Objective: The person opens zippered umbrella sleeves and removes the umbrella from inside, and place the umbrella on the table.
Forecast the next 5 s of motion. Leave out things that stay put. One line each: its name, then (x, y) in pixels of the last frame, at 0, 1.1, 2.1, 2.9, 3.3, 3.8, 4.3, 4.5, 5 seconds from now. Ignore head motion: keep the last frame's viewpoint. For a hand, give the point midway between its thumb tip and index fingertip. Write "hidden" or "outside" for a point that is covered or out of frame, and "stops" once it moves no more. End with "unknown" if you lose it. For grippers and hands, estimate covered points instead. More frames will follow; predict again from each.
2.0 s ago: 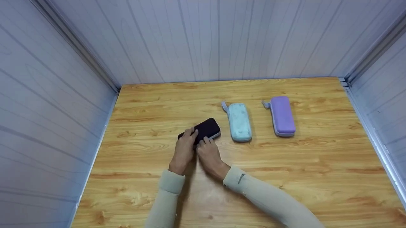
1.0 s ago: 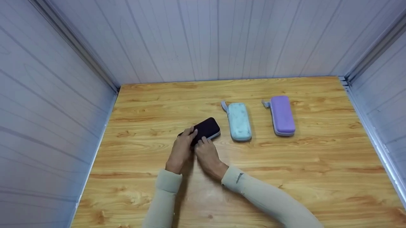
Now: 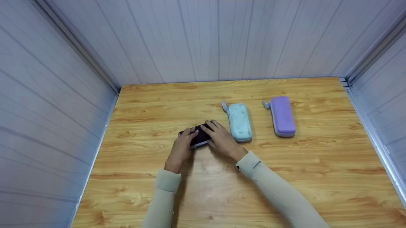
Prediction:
left hand: (190, 136) (196, 134) (200, 131) (202, 129) (203, 129) (204, 130) (205, 131) (205, 130) (208, 136)
right hand: (202, 132) (203, 133) (205, 138) (204, 141) (204, 144) (203, 145) (203, 146) (207, 145) (213, 140)

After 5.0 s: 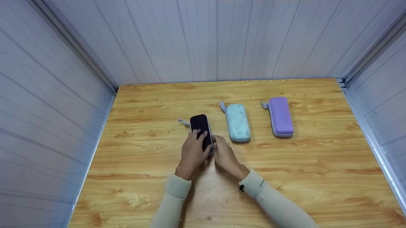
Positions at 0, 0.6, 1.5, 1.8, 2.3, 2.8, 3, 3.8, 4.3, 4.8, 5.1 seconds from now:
left hand: (207, 136) (207, 141) (204, 139) (200, 137) (188, 135) (184, 135) (184, 135) (185, 135) (188, 135) stops
right hand: (212, 141) (211, 141) (212, 142) (212, 142) (211, 138) (199, 138) stops

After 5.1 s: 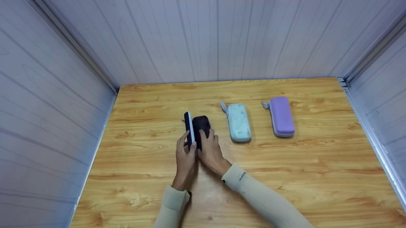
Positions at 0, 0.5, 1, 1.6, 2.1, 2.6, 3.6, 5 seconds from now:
black zippered umbrella case: (194, 135) (194, 135) (195, 136) (194, 135) (189, 134) (181, 131) (172, 127) (168, 126)
folded black umbrella: (202, 134) (203, 132) (206, 128) (212, 123) (213, 123) (212, 122) (208, 124) (206, 123)
left hand: (190, 136) (189, 136) (186, 136) (179, 135) (172, 133) (163, 130) (152, 127) (149, 128)
right hand: (197, 137) (201, 136) (206, 132) (212, 128) (212, 126) (211, 126) (204, 127) (201, 128)

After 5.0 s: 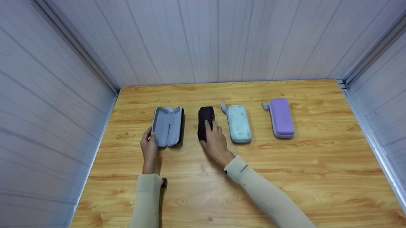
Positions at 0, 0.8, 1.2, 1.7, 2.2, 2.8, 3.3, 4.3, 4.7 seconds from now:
left hand: (149, 129) (161, 129) (181, 129) (203, 132) (220, 136) (234, 136) (241, 137) (241, 142) (238, 144)
right hand: (201, 129) (210, 122) (220, 118) (229, 117) (235, 116) (242, 115) (246, 113) stops

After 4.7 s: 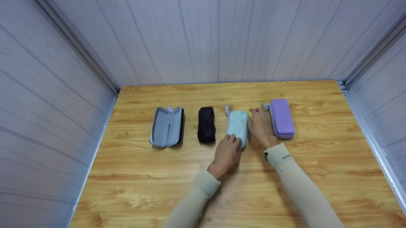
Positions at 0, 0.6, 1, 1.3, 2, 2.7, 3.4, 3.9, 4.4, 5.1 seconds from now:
left hand: (238, 144) (237, 146) (235, 144) (236, 145) (232, 148) stops
right hand: (247, 112) (247, 113) (246, 113) (245, 114) (240, 118) stops

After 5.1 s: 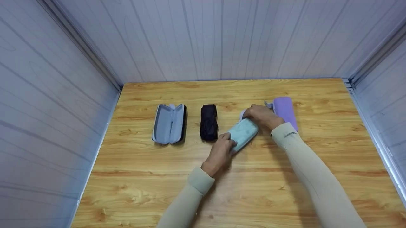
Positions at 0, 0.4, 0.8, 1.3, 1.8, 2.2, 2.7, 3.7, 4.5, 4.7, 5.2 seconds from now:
right hand: (242, 118) (241, 118) (241, 117) (243, 118) (247, 116) (253, 117) (254, 119) (257, 123) (257, 127) stops

